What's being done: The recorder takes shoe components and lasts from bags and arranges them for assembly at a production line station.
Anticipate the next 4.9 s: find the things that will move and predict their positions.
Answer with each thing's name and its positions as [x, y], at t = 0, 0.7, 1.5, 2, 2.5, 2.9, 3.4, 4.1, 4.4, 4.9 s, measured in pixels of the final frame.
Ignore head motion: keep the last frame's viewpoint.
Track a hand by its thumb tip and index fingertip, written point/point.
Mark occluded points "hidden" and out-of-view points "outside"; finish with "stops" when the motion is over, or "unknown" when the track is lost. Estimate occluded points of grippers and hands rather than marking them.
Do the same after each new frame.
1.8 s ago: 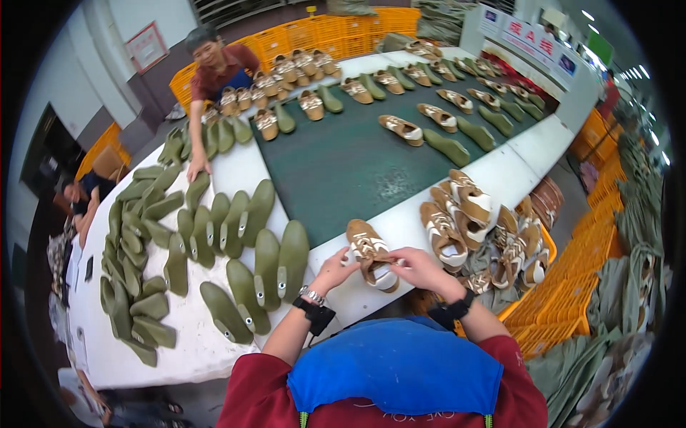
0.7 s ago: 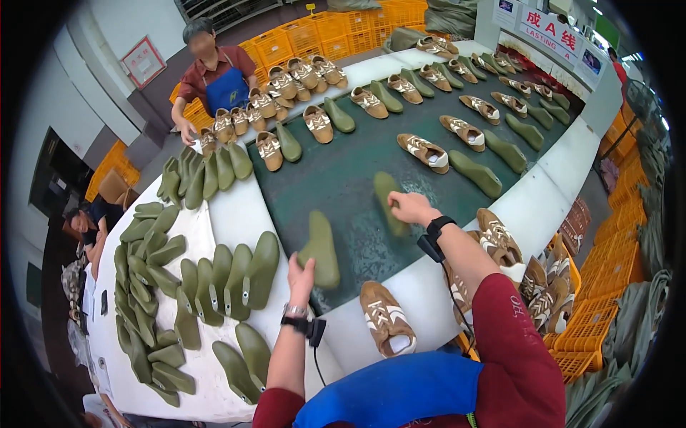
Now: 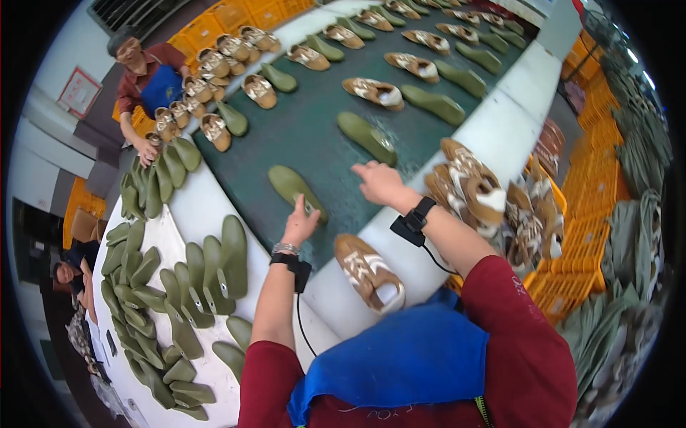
brown and white sneaker upper: [368, 273] [359, 264] [348, 278] [332, 241] [321, 143] [319, 118] stops
green shoe last: [240, 331] [240, 331] [240, 331] [240, 331] [255, 343] hidden hidden [295, 341] stops
brown and white sneaker upper: [474, 182] [474, 182] [474, 182] [474, 182] [474, 182] [474, 182] [485, 182] [365, 244] [373, 273] [360, 285]
left hand: [317, 212]/[300, 194] [348, 276]/[342, 258] [321, 275]/[317, 266] [318, 261]/[307, 249] [258, 340]/[239, 333] [277, 307]/[257, 290] [350, 277]/[341, 251] [388, 288]/[348, 251] [357, 290]/[348, 274] [339, 310]/[334, 294]
right hand: [367, 184]/[358, 171] [376, 265]/[370, 252] [368, 283]/[363, 275] [362, 306]/[347, 282] [337, 167]/[332, 152] [327, 250]/[312, 242] [470, 201]/[480, 185] [413, 305]/[429, 295] [402, 292]/[396, 275] [388, 300]/[358, 302]

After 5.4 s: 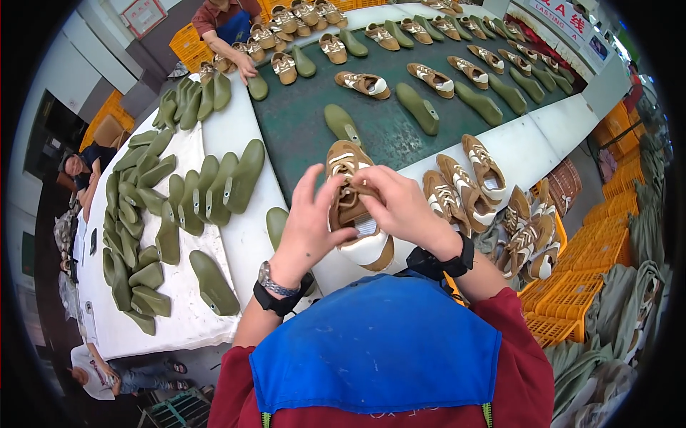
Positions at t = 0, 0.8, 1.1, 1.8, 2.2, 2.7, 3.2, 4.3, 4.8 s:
green shoe last: [277, 227] [277, 227] [277, 227] [297, 186] [308, 167] [318, 161] stops
brown and white sneaker upper: [357, 203] [313, 198] [316, 163] [330, 110] stops
brown and white sneaker upper: hidden hidden hidden hidden hidden [525, 236] [443, 228] [275, 244] [251, 253]
brown and white sneaker upper: hidden hidden hidden hidden hidden hidden [474, 178] [469, 140] [326, 193]
left hand: [343, 214]/[337, 174] [308, 204]/[302, 184] [292, 268]/[270, 246] [299, 206]/[288, 186] [310, 189]/[299, 167] [340, 225]/[341, 212] [434, 212]/[441, 209] [269, 246]/[263, 248] [273, 249]/[260, 236]
right hand: [368, 198]/[360, 180] [333, 238]/[326, 221] [325, 178]/[321, 171] [386, 223]/[380, 217] [492, 212]/[494, 204] [532, 232]/[538, 233] [489, 199]/[477, 191] [491, 192]/[488, 178] [366, 230]/[356, 210]

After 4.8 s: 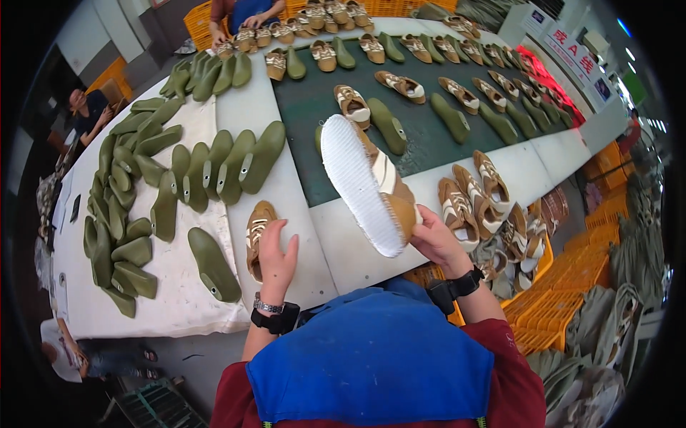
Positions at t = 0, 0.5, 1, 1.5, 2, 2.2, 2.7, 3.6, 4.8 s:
brown and white sneaker upper: [368, 184] [433, 211] [439, 219] stops
brown and white sneaker upper: [490, 271] [490, 271] [475, 271] [532, 260] [450, 206] [327, 225] [288, 249] stops
brown and white sneaker upper: hidden hidden [535, 247] hidden hidden hidden hidden [533, 243] [356, 215]
brown and white sneaker upper: [521, 232] [521, 232] [521, 232] [521, 232] [521, 232] [521, 232] [521, 232] [521, 232] [501, 247]
left hand: [295, 239]/[283, 222] [349, 259]/[349, 244] [387, 251]/[390, 238] [463, 252]/[470, 233] [444, 244]/[429, 202] [316, 247]/[322, 237] [277, 263]/[259, 248] [242, 266]/[227, 251] [356, 217]/[340, 194]
right hand: [414, 225]/[401, 206] [426, 246]/[430, 237] [477, 283]/[485, 276] [529, 283]/[522, 276] [462, 237]/[445, 240] [491, 234]/[479, 227] [509, 228]/[503, 224] [524, 254]/[531, 254] [503, 235]/[501, 227]

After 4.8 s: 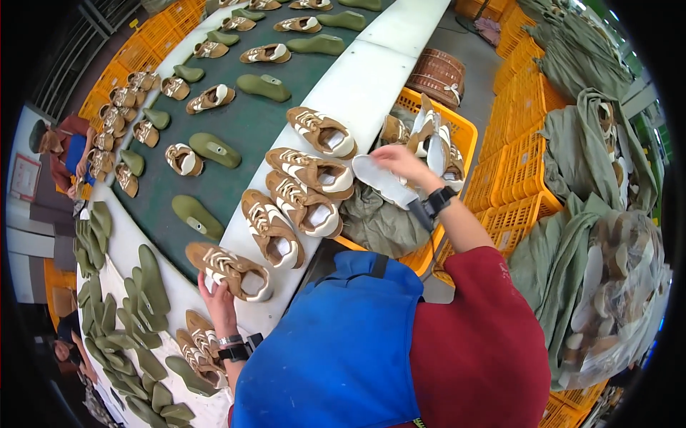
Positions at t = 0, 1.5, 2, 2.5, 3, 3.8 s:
brown and white sneaker upper: [229, 271] [239, 262] [243, 261] [242, 266] [237, 263] [237, 263]
brown and white sneaker upper: [439, 152] [439, 152] [437, 149] [427, 149] [297, 240] [207, 336]
brown and white sneaker upper: [422, 126] [422, 126] [422, 126] [422, 126] [422, 126] [430, 139]
brown and white sneaker upper: [384, 180] [400, 173] stops
left hand: [222, 281]/[204, 270] [245, 255]/[227, 245] [259, 273]/[243, 261] [234, 266]/[226, 253] [226, 256]/[244, 222] [233, 356]/[224, 351]
right hand: [377, 165]/[371, 158] [284, 253]/[258, 244] [425, 156]/[445, 139] [444, 163]/[440, 159] [348, 217]/[324, 195] [416, 166]/[426, 154]

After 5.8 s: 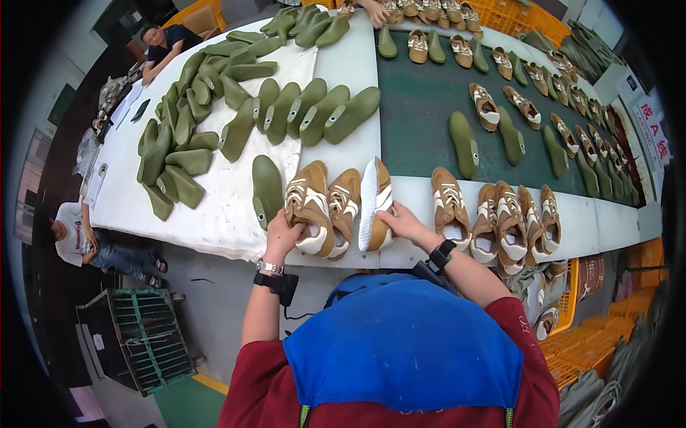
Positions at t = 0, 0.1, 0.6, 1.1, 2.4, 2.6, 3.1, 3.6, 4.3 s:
green shoe last: [267, 192] [267, 192] [267, 192] [256, 199] [363, 135] [411, 141] stops
brown and white sneaker upper: [375, 204] [356, 201] [361, 191] [361, 188] hidden hidden hidden [370, 194] [349, 204]
brown and white sneaker upper: [547, 322] [547, 322] [547, 322] [547, 322] [550, 311] [545, 321] [541, 198] [267, 160] [292, 194]
left hand: [302, 225]/[290, 213] [297, 219]/[286, 208] [303, 219]/[287, 197] [247, 216]/[249, 213] [362, 136]/[362, 119] [402, 149]/[395, 133] [532, 255]/[533, 219] [252, 181]/[260, 178] [284, 217]/[292, 199]
right hand: [376, 212]/[379, 206] [352, 215]/[359, 204] [357, 205]/[360, 183] [364, 226]/[359, 201] [535, 327]/[541, 326] [529, 328]/[530, 328] [533, 276]/[538, 268] [528, 242]/[525, 231] [328, 206]/[346, 190]

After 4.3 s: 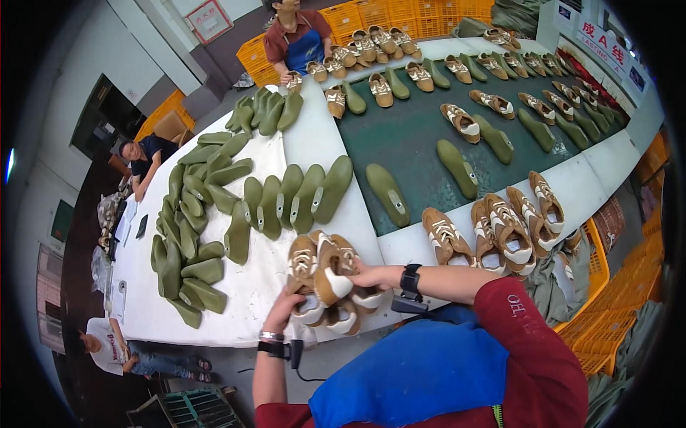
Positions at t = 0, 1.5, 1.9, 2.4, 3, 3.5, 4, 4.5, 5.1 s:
brown and white sneaker upper: [330, 269] hidden hidden hidden [290, 279] stops
brown and white sneaker upper: [357, 270] [331, 272] stops
brown and white sneaker upper: [303, 278] [265, 288] stops
brown and white sneaker upper: [571, 241] [571, 241] [575, 241] [606, 236] [518, 211] [482, 208] [478, 208] [441, 202] [431, 137]
left hand: [303, 299]/[306, 280] [339, 267]/[338, 249] [495, 251]/[501, 244] [505, 252]/[514, 236] [493, 238]/[492, 200] [462, 215]/[464, 187] [452, 214]/[464, 197] [425, 203]/[433, 198] [334, 230]/[330, 221]
right hand: [337, 279]/[351, 257] [477, 273]/[461, 262] [569, 249]/[573, 249] [610, 245]/[619, 238] [523, 245]/[538, 208] [491, 230]/[486, 214] [490, 230]/[485, 222] [465, 227]/[462, 208] [446, 157]/[439, 147]

